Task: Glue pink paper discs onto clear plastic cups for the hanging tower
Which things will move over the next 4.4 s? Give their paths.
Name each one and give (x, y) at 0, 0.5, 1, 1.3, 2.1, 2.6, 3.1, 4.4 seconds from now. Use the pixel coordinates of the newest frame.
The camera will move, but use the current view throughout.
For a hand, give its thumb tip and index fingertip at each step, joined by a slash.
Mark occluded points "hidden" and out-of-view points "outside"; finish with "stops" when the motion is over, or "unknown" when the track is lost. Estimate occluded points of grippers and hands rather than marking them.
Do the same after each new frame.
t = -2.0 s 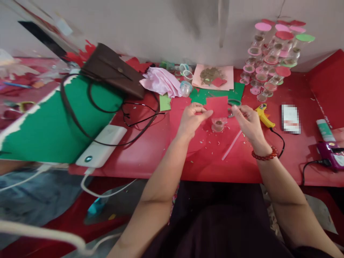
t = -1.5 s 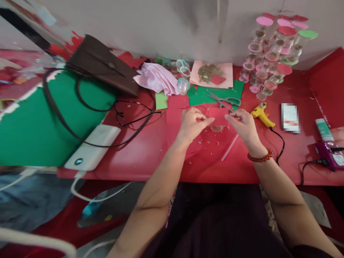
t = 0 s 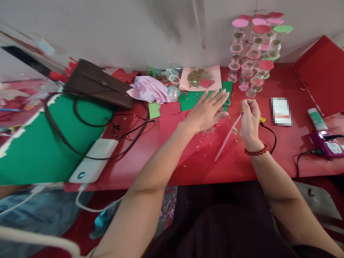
clear plastic cup hourglass with red disc: (208, 129) (208, 129) (208, 129) (208, 129) (208, 129) (208, 129) hidden (211, 118)
left hand: (231, 114)/(231, 95) (232, 116)/(231, 100) (231, 115)/(231, 100) (231, 107)/(231, 87) (229, 113)/(227, 97) (226, 106)/(226, 91) (219, 135)/(218, 115) (209, 118)/(217, 117)
right hand: (245, 98)/(242, 105) (248, 96)/(241, 102) (248, 97)/(241, 102) (248, 97)/(242, 103) (245, 98)/(238, 103) (245, 97)/(239, 104) (244, 98)/(238, 104) (222, 111)/(221, 103)

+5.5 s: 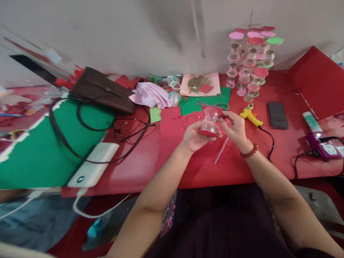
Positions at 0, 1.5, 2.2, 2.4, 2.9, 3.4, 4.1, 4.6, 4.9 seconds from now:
left hand: (207, 119)/(214, 127) (215, 121)/(215, 128) (215, 121)/(214, 123) (215, 120)/(212, 125) (210, 121)/(206, 119) (207, 120)/(206, 118) (208, 122)/(206, 122) (209, 122)/(208, 118) (205, 121)/(205, 116)
right hand: (220, 118)/(217, 117) (223, 119)/(219, 120) (221, 120)/(216, 120) (221, 120)/(217, 120) (218, 117)/(219, 120) (215, 118)/(219, 123) (216, 121)/(221, 124) (217, 119)/(222, 122) (214, 119)/(219, 123)

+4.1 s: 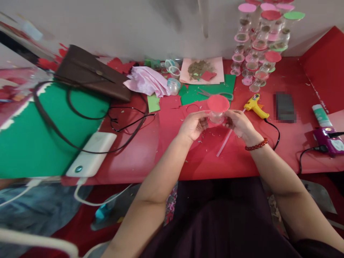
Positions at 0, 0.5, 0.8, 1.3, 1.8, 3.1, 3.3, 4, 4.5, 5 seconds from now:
clear plastic cup hourglass with red disc: (217, 111) (219, 108) (216, 109) (209, 108) (209, 113) (213, 112) (213, 113) (210, 115) (213, 117) (209, 118)
left hand: (211, 113)/(209, 112) (212, 112)/(210, 108) (208, 112)/(207, 106) (207, 111)/(204, 108) (209, 108)/(206, 106) (212, 112)/(206, 107) (211, 112)/(206, 106) (210, 112)/(203, 107) (212, 113)/(206, 105) (209, 111)/(203, 105)
right hand: (220, 112)/(224, 116) (221, 110)/(226, 114) (217, 110)/(223, 114) (220, 112)/(222, 114) (216, 114)/(221, 117) (216, 112)/(222, 118) (216, 111)/(222, 118) (215, 115)/(219, 120) (218, 113)/(221, 119) (214, 117)/(221, 122)

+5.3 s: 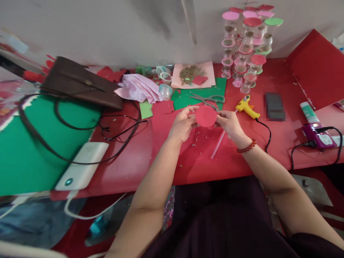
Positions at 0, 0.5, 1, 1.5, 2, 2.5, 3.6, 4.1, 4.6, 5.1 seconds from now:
red paper square: hidden hidden hidden hidden (207, 122) (207, 121) hidden (198, 111) (208, 107) (212, 115)
clear plastic cup hourglass with red disc: (206, 118) (206, 115) (206, 114) (204, 113) (206, 109) (206, 107) (187, 102) (190, 101) (199, 104) (205, 103)
scissors with pale green handles: (207, 100) (207, 100) (207, 100) hidden hidden hidden (208, 95) (211, 104) (223, 100) (221, 99)
left hand: (204, 116)/(198, 109) (204, 114)/(197, 109) (201, 114)/(196, 108) (201, 116)/(197, 110) (196, 106)/(195, 108) (205, 115)/(202, 105) (195, 109)/(187, 101) (195, 111)/(188, 101) (207, 109)/(201, 102) (211, 111)/(206, 106)
right hand: (208, 115)/(216, 121) (208, 114)/(212, 119) (208, 114)/(212, 119) (210, 115)/(213, 118) (212, 114)/(213, 116) (213, 114)/(214, 115) (212, 105)/(214, 94) (211, 110)/(213, 106) (215, 104)/(222, 101) (213, 106)/(220, 103)

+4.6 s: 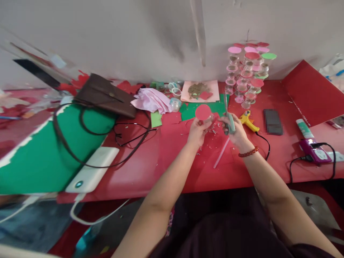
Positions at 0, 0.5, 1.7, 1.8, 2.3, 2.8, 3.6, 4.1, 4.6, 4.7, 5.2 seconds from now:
red paper square: (213, 120) (216, 128) hidden hidden (206, 118) stops
clear plastic cup hourglass with red disc: (205, 117) (211, 117) (192, 110) (191, 109) (196, 107) (198, 110) (198, 109) (197, 109) stops
scissors with pale green handles: (227, 116) (226, 116) (221, 117) (220, 120) (214, 124) (213, 124) (214, 125) (213, 125) stops
left hand: (212, 122)/(206, 115) (215, 124)/(211, 119) (198, 117)/(189, 110) (198, 116)/(188, 109) (202, 115)/(193, 109) (205, 117)/(198, 110) (205, 118)/(196, 110) (204, 118)/(196, 110) (202, 119)/(194, 111) stops
right hand: (220, 118)/(225, 116) (218, 120)/(223, 117) (218, 119)/(216, 121) (214, 123)/(215, 123) (207, 126)/(211, 128) (208, 125)/(211, 129) (208, 123)/(211, 131) (206, 124)/(212, 131) (205, 126)/(211, 132) stops

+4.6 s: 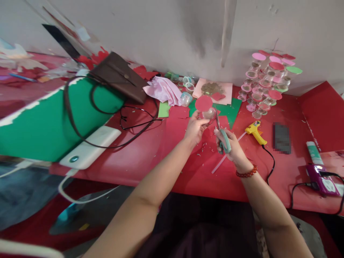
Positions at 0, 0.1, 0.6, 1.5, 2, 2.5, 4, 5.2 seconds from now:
left hand: (210, 120)/(204, 111) (210, 120)/(204, 111) (209, 121)/(205, 110) (203, 118)/(197, 109) (205, 119)/(202, 110) (208, 122)/(208, 114) (206, 120)/(204, 113) (203, 114)/(199, 112)
right hand: (214, 129)/(218, 136) (214, 129)/(217, 136) (213, 130)/(217, 136) (218, 127)/(220, 135) (220, 127)/(218, 135) (221, 126)/(220, 134) (217, 128)/(221, 136) (217, 130)/(220, 136)

